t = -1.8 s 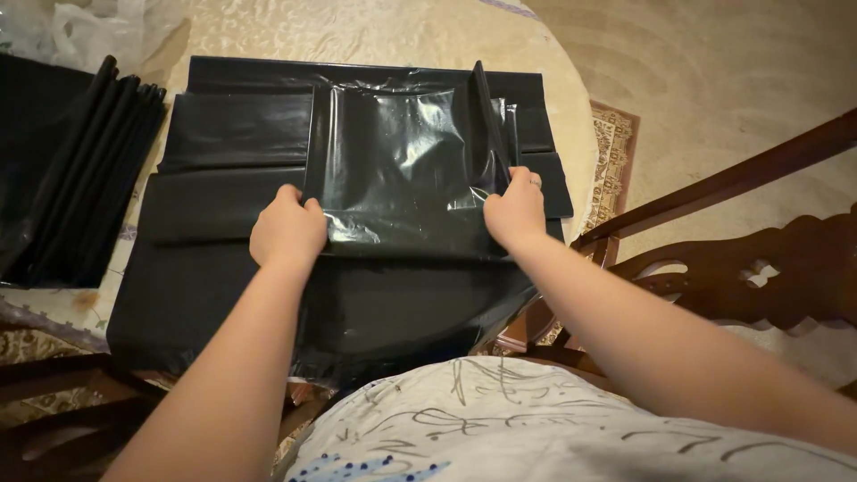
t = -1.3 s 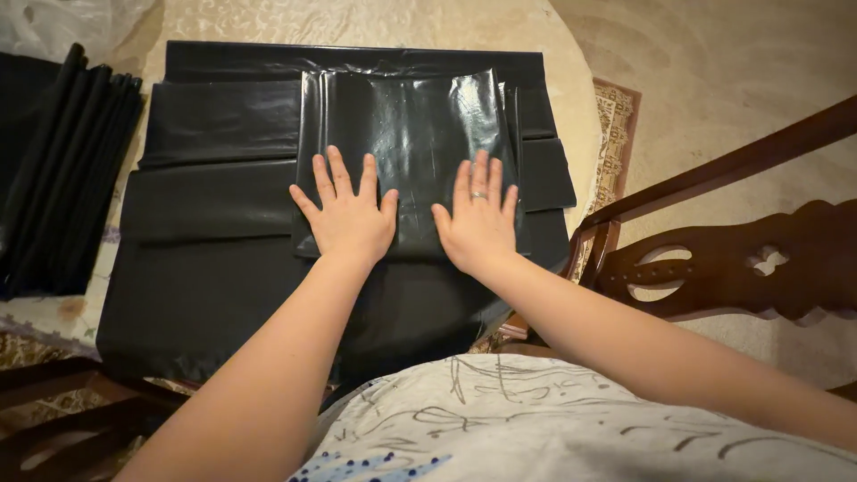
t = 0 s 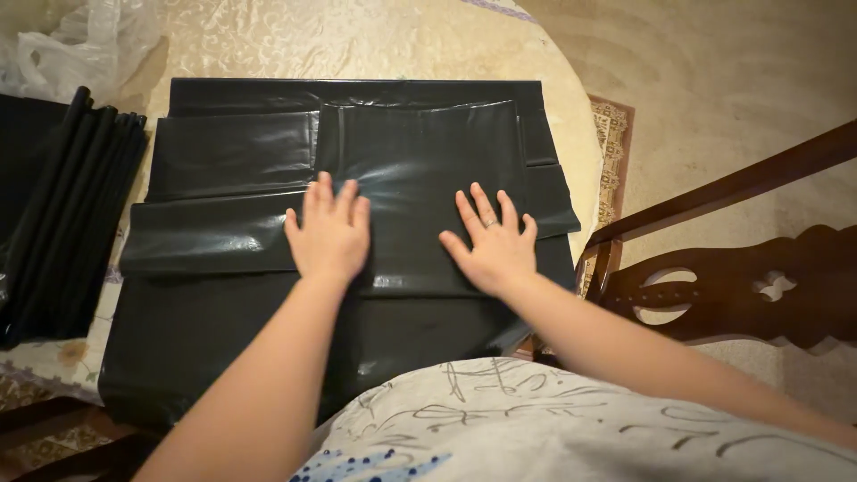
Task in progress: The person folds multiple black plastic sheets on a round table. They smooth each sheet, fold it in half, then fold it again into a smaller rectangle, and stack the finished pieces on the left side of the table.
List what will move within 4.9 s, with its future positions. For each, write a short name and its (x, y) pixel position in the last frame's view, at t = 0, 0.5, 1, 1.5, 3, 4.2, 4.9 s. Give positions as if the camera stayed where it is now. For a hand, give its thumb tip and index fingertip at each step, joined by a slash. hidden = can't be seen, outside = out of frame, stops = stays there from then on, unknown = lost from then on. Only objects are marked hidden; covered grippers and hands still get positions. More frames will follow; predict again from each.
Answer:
folded black plastic sheet: (422, 198) (417, 218) (159, 266) outside outside outside outside
black plastic sheet: (281, 248) (281, 248) (281, 248) (281, 248) (281, 248) (349, 258) (382, 213)
left hand: (362, 203)/(344, 180) (315, 224)/(317, 232) (115, 315)/(100, 307) outside outside (299, 350)/(326, 349) (348, 350)/(360, 350)
right hand: (453, 235)/(470, 192) (495, 181)/(500, 173) (280, 161)/(272, 149) (150, 226)/(124, 218) (136, 266)/(138, 248) (344, 348)/(339, 333) (361, 122)/(364, 54)

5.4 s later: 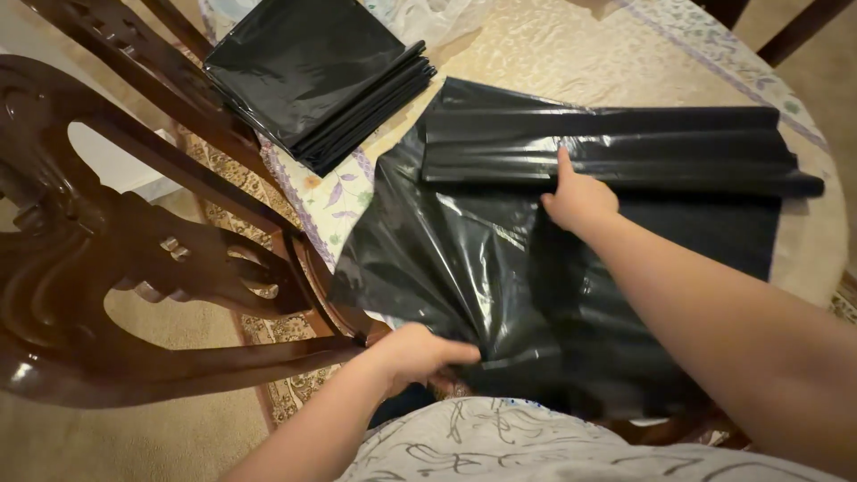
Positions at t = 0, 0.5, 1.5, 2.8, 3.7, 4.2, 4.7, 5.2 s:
black plastic sheet: (562, 241) (557, 194) (552, 209) (587, 192) (586, 209) (544, 231) (645, 131) (550, 236)
left hand: (475, 353)/(469, 360) (503, 335)/(493, 351) (419, 253)/(411, 253) (511, 267)/(520, 235) (512, 295)/(514, 296) (448, 287)/(462, 274) (534, 70)/(594, 20) (386, 297)/(405, 300)

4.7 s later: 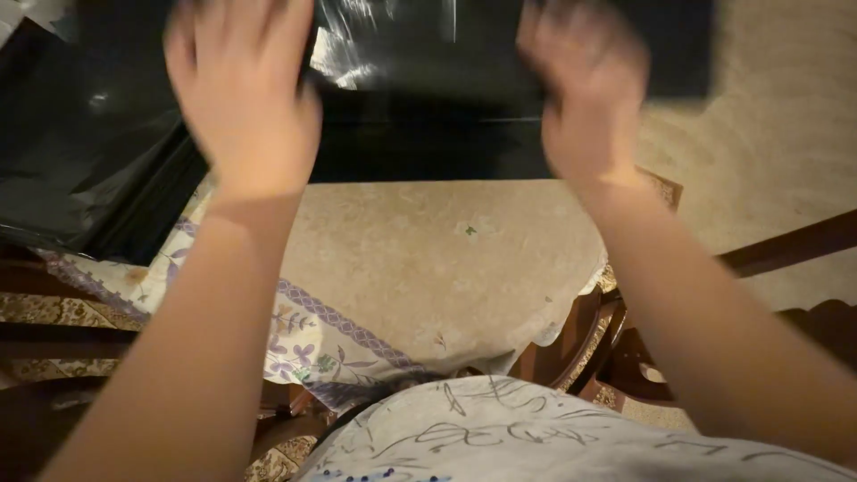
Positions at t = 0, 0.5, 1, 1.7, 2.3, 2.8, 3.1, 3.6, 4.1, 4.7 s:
black plastic sheet: (415, 80) (401, 207) (400, 188) (399, 197) (392, 188) (420, 241) (479, 43) (394, 173) (389, 217) (404, 223)
left hand: (282, 74)/(302, 5) (294, 354)/(318, 342) (357, 231)/(349, 219) (416, 315)/(397, 256) (389, 273)/(392, 264) (359, 318)/(372, 309) unknown
right hand: (560, 86)/(529, 53) (525, 308)/(514, 303) (469, 113)/(474, 67) (452, 271)/(451, 216) (451, 262)/(444, 231) (482, 319)/(477, 300) (512, 59)/(519, 32) (497, 235)/(470, 208) (562, 266)/(522, 237) (492, 258)/(478, 223)

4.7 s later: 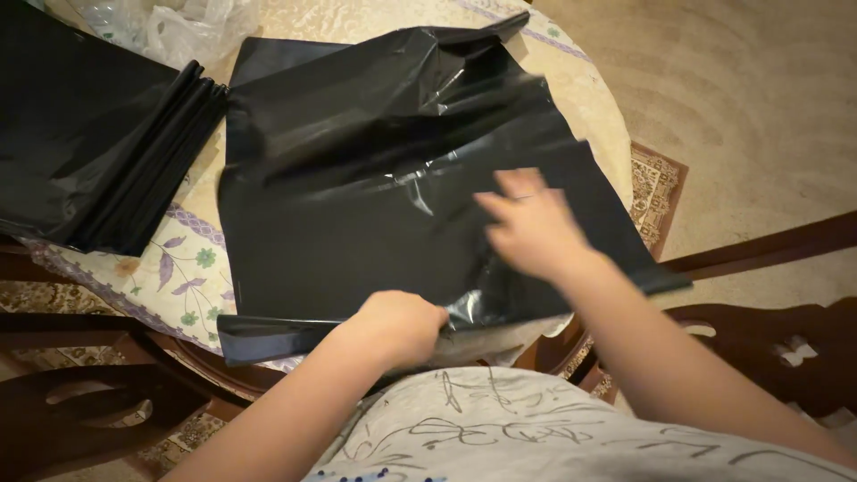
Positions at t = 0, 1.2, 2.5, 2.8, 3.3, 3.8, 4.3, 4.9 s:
black plastic sheet: (415, 187) (435, 197) (430, 263) (407, 255) (385, 240) (397, 256) (399, 161) (410, 181)
left hand: (423, 336)/(434, 330) (258, 169)/(225, 171) (261, 276)/(279, 261) (213, 239)/(195, 226) (393, 312)/(393, 276) (392, 370)/(393, 316) (383, 221)/(388, 211) (434, 265)/(422, 248)
right hand: (500, 234)/(489, 197) (427, 229)/(423, 197) (566, 180)/(555, 182) (542, 225)/(526, 226) (542, 259)/(549, 271) (525, 257)/(538, 270) (505, 157)/(551, 144) (492, 213)/(506, 186)

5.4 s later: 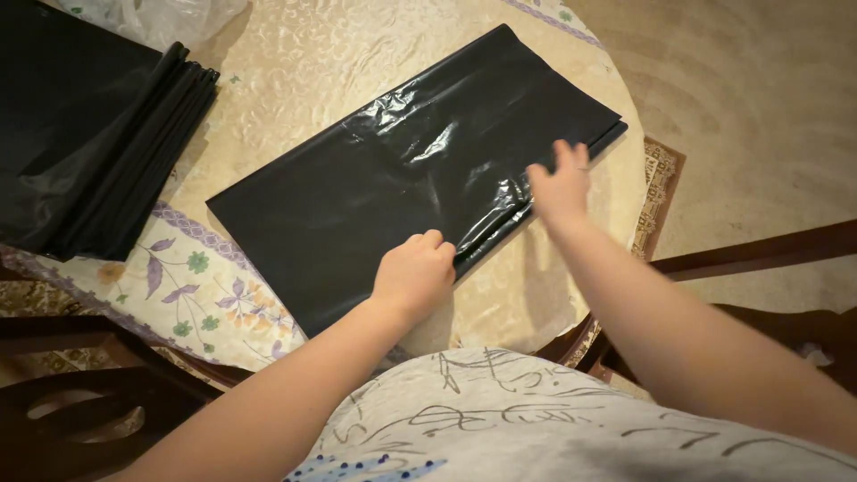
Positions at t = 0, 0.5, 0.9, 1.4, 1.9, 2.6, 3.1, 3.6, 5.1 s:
black plastic sheet: (418, 177) (416, 169) (426, 160) (434, 142) (434, 150) (454, 156) (460, 148) (436, 161) (502, 170)
left hand: (448, 268)/(445, 265) (432, 213)/(422, 179) (405, 170)/(385, 145) (386, 112)/(350, 96) (322, 143)/(273, 136) (433, 257)/(393, 212) (432, 330)/(403, 292) (403, 300)/(395, 298) (411, 183)/(404, 193)
right hand: (534, 167)/(561, 142) (439, 190)/(440, 152) (411, 148)/(398, 117) (375, 123)/(362, 88) (462, 34)/(482, 6) (483, 176)/(497, 134) (493, 223)/(475, 194) (434, 278)/(403, 258) (593, 175)/(580, 173)

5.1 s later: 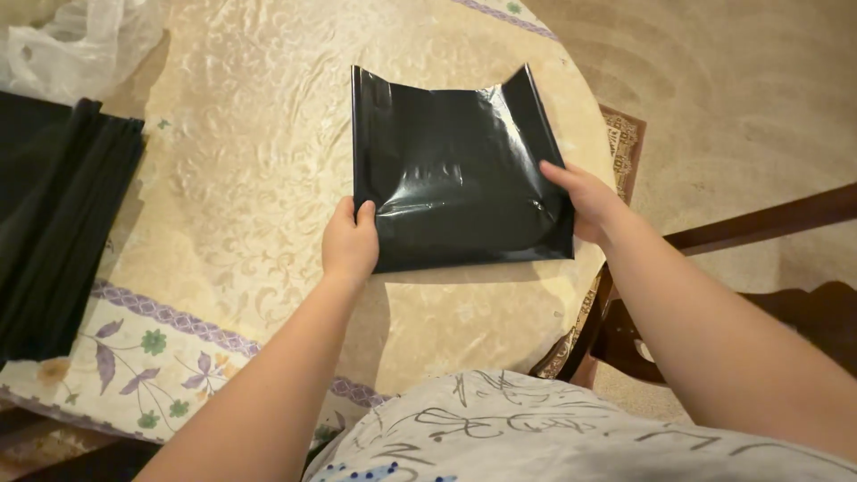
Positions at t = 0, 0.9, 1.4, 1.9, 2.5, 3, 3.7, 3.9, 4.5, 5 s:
folded black plastic sheet: (29, 214) (29, 214) (29, 214) (29, 214) (29, 214) (29, 214) (29, 214) (29, 214) outside (131, 211)
black plastic sheet: (458, 177) (464, 186) (464, 184) (467, 185) (452, 190) (401, 187) (394, 182) (388, 178) (368, 173) (368, 173)
left hand: (371, 202)/(367, 212) (368, 216)/(358, 225) (365, 226)/(358, 235) (365, 241)/(358, 256) (340, 250)/(339, 245) (356, 217)/(342, 194) (318, 218)/(282, 191) (212, 217)/(174, 205) (5, 303)/(18, 321) (115, 267)/(137, 263)
right hand: (544, 170)/(532, 169) (565, 188)/(565, 205) (567, 217)/(563, 229) (563, 236)/(566, 243) (539, 250)/(543, 241) (440, 225)/(452, 170) (421, 242)/(440, 192) (391, 208)/(406, 173) (163, 278)/(168, 274) (222, 194)/(216, 176)

